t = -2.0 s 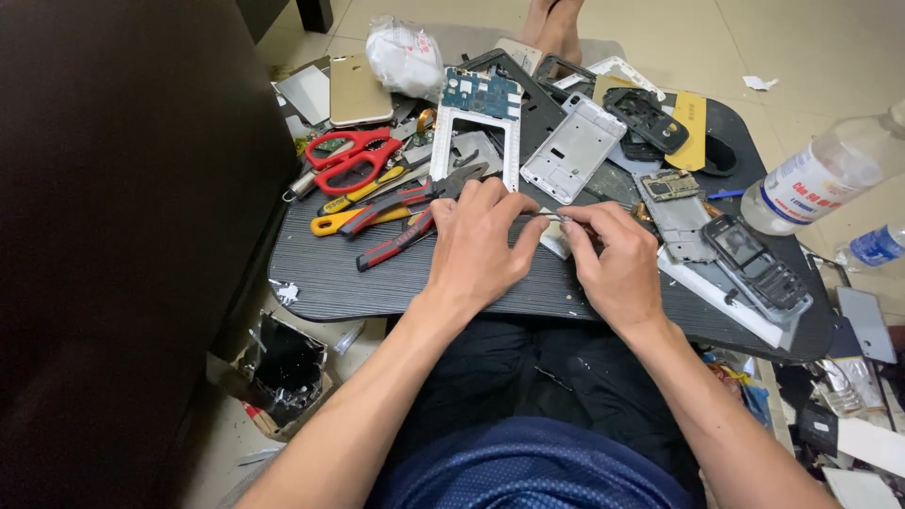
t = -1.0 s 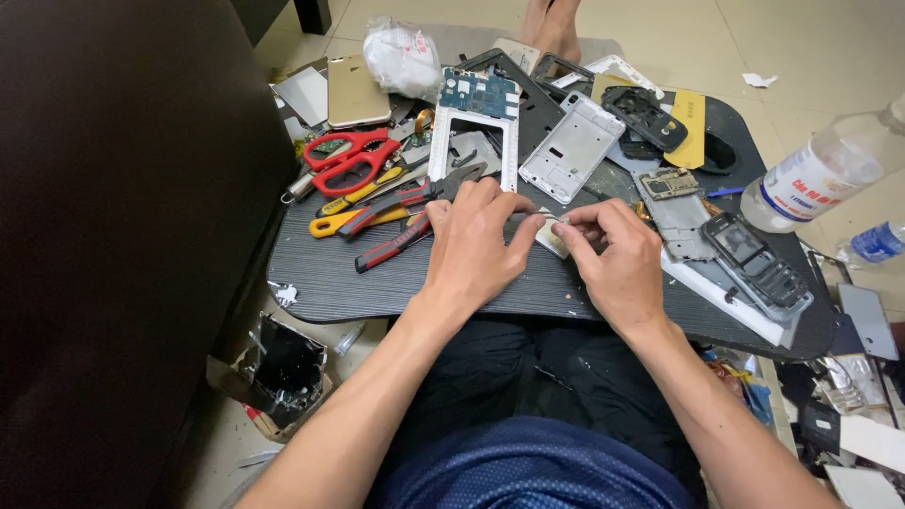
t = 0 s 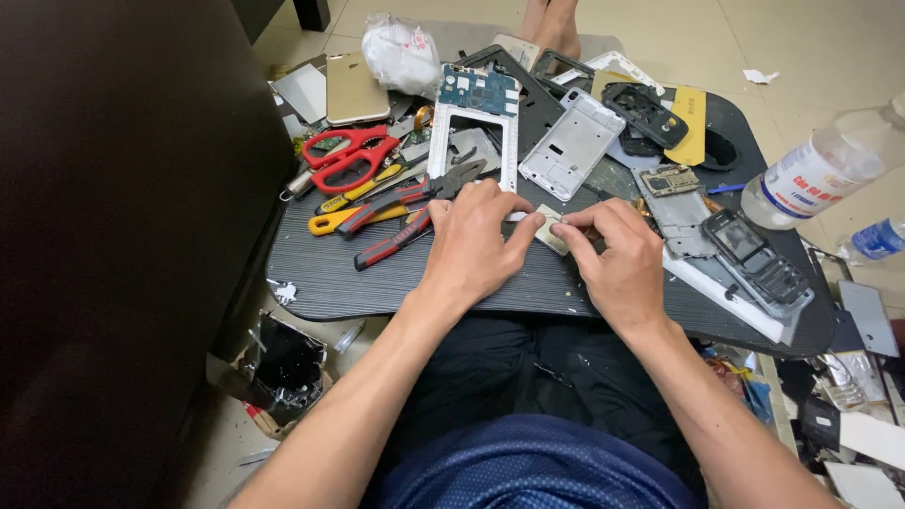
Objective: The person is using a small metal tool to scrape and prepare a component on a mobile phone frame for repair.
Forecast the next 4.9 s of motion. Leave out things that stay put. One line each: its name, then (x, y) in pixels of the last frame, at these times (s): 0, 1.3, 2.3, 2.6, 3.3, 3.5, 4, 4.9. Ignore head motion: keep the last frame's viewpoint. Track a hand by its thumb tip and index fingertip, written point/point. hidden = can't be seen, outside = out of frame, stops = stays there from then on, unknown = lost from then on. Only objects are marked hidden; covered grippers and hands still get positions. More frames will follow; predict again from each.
left hand: (533, 218)/(525, 216) (535, 224)/(526, 220) (540, 199)/(521, 205) (538, 207)/(518, 212) (535, 203)/(515, 207) (539, 203)/(520, 208) (547, 210)/(529, 214) (530, 206)/(514, 202)
right hand: (559, 224)/(569, 224) (555, 226)/(560, 223) (540, 247)/(554, 221) (542, 247)/(555, 218) (539, 248)/(554, 218) (540, 248)/(556, 216) (538, 250)/(571, 200) (563, 240)/(568, 213)

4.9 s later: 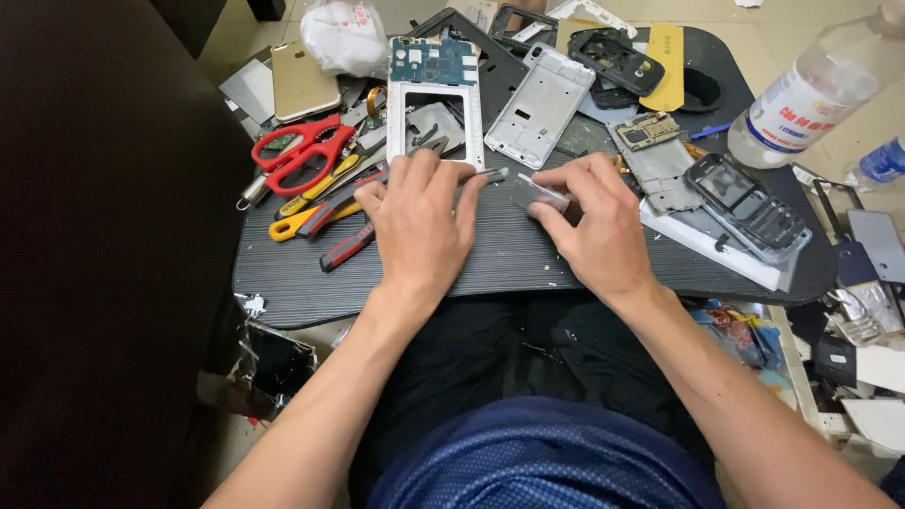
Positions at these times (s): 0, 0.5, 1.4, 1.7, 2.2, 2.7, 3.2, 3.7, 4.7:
metal tweezers: (482, 174) (485, 174) (511, 186) (497, 176) (490, 176) (485, 185) (491, 195) (496, 190) (493, 185)
left hand: (489, 177)/(471, 176) (492, 173)/(478, 175) (505, 182)/(493, 182) (495, 177)/(483, 179) (491, 177)/(480, 179) (492, 188)/(481, 189) (501, 196)/(492, 195) (506, 193)/(495, 188) (502, 191)/(491, 186)
right hand: (533, 208)/(534, 178) (530, 202)/(523, 204) (525, 206)/(523, 211) (525, 203)/(521, 211) (526, 205)/(527, 211) (533, 201)/(540, 161) (531, 199)/(530, 191) (541, 196)/(535, 188) (535, 197)/(539, 185)

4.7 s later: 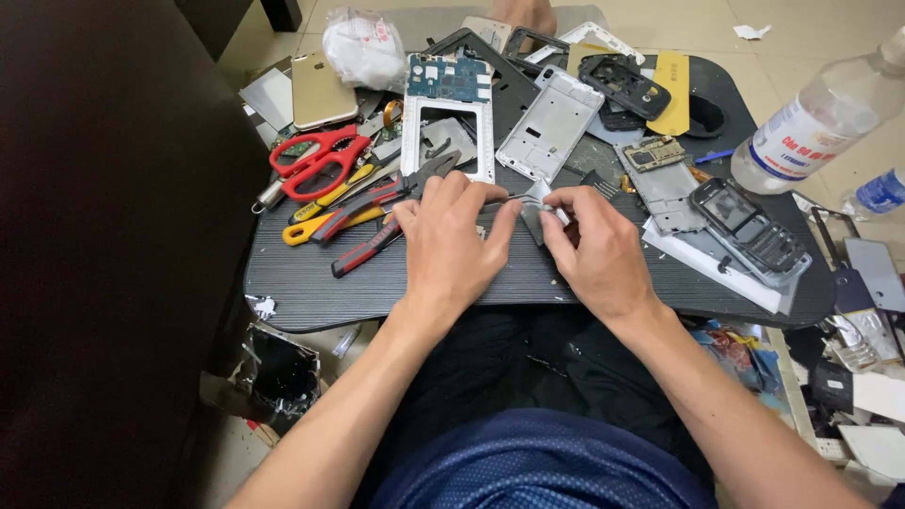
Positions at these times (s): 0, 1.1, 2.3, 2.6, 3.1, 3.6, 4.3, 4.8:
right hand: (546, 213)/(550, 201) (538, 221)/(535, 214) (538, 215)/(528, 212) (534, 219)/(528, 215) (532, 217)/(536, 225) (532, 216)/(544, 232) (535, 215)/(535, 221) (535, 215)/(536, 226)

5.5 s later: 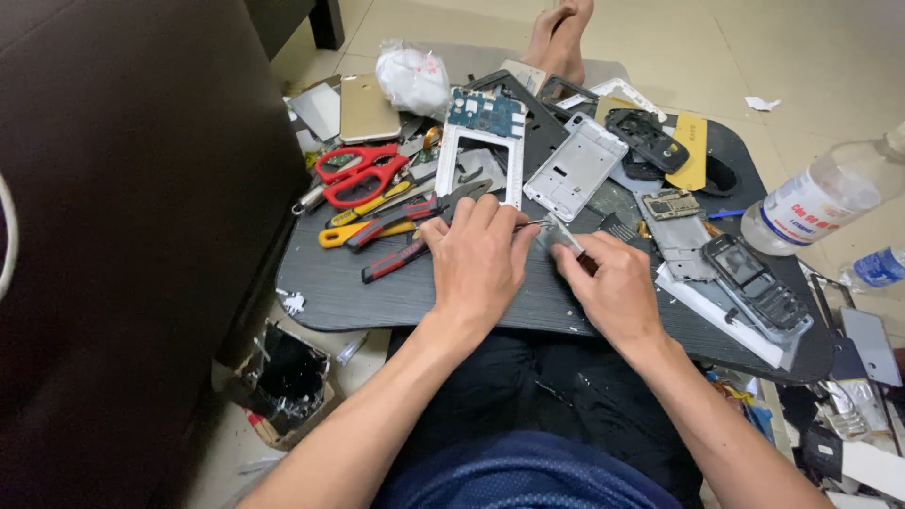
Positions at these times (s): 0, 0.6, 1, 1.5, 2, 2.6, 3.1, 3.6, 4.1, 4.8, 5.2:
metal tweezers: (526, 225) (539, 232) (538, 229) (535, 224) (531, 223) (534, 234) (529, 230) (535, 230) (536, 237) (538, 247) (542, 252)
left hand: (531, 228)/(520, 223) (547, 232)/(534, 229) (543, 232)/(531, 229) (540, 229)/(529, 222) (539, 227)/(526, 223) (543, 239)/(533, 232) (541, 235)/(528, 229) (541, 235)/(530, 229) (522, 232)/(507, 230) (534, 244)/(520, 245) (542, 249)/(526, 250)
right hand: (561, 249)/(557, 256) (554, 252)/(562, 268) (551, 252)/(559, 266) (559, 247)/(562, 261) (558, 249)/(562, 261) (552, 253)/(568, 275) (554, 253)/(570, 282) (552, 254)/(564, 277) (553, 275)/(562, 230) (548, 270)/(566, 237) (548, 271)/(565, 237)

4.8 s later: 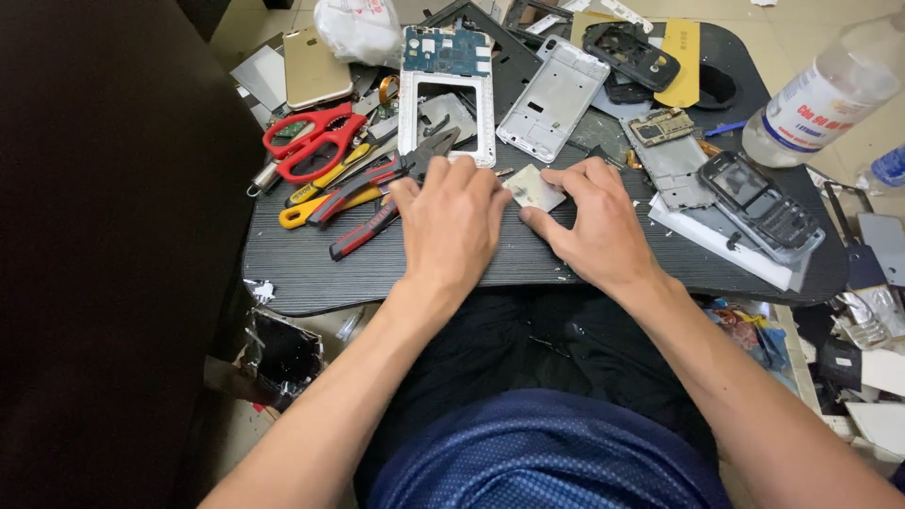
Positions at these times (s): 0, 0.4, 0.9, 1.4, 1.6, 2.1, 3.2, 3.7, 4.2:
metal tweezers: (512, 191) (517, 195) (520, 200) (489, 181) (495, 186) (498, 186) (514, 176) hidden hidden
left hand: (507, 187)/(493, 192) (516, 193)/(500, 196) (519, 199)/(501, 202) (490, 180)/(471, 183) (494, 185)/(476, 189) (494, 188)/(477, 190) (509, 174)/(490, 176) (516, 170)/(497, 172) (526, 189)/(506, 188)
right hand: (528, 214)/(545, 175) (529, 216)/(544, 176) (530, 215)/(544, 174) (532, 215)/(543, 176) (531, 215)/(543, 175) (530, 215)/(542, 177) (527, 216)/(558, 148) stops

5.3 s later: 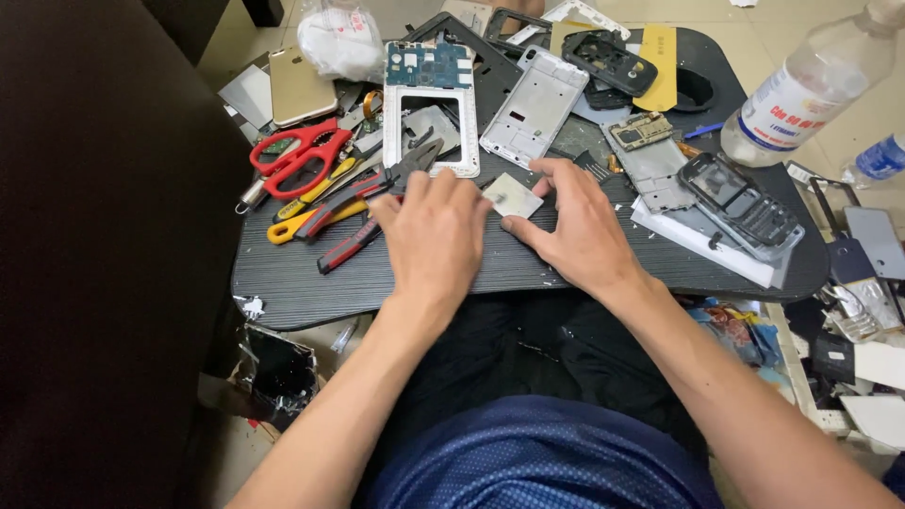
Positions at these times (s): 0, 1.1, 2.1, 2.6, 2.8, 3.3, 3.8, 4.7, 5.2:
metal tweezers: (491, 199) (418, 207) hidden hidden hidden hidden (392, 261) stops
double-edge razor blade: hidden (447, 221) (447, 221) (452, 212) (438, 202) (467, 203) (484, 208) stops
left hand: (487, 198)/(472, 202) (421, 210)/(404, 206) (448, 220)/(459, 214) (447, 215)/(448, 211) (456, 213)/(455, 209) (483, 214)/(477, 201) (481, 213)/(479, 217) stops
right hand: (510, 223)/(533, 166) (520, 219)/(526, 180) (529, 230)/(519, 186) (527, 230)/(519, 188) (519, 232)/(519, 188) (510, 231)/(524, 190) stops

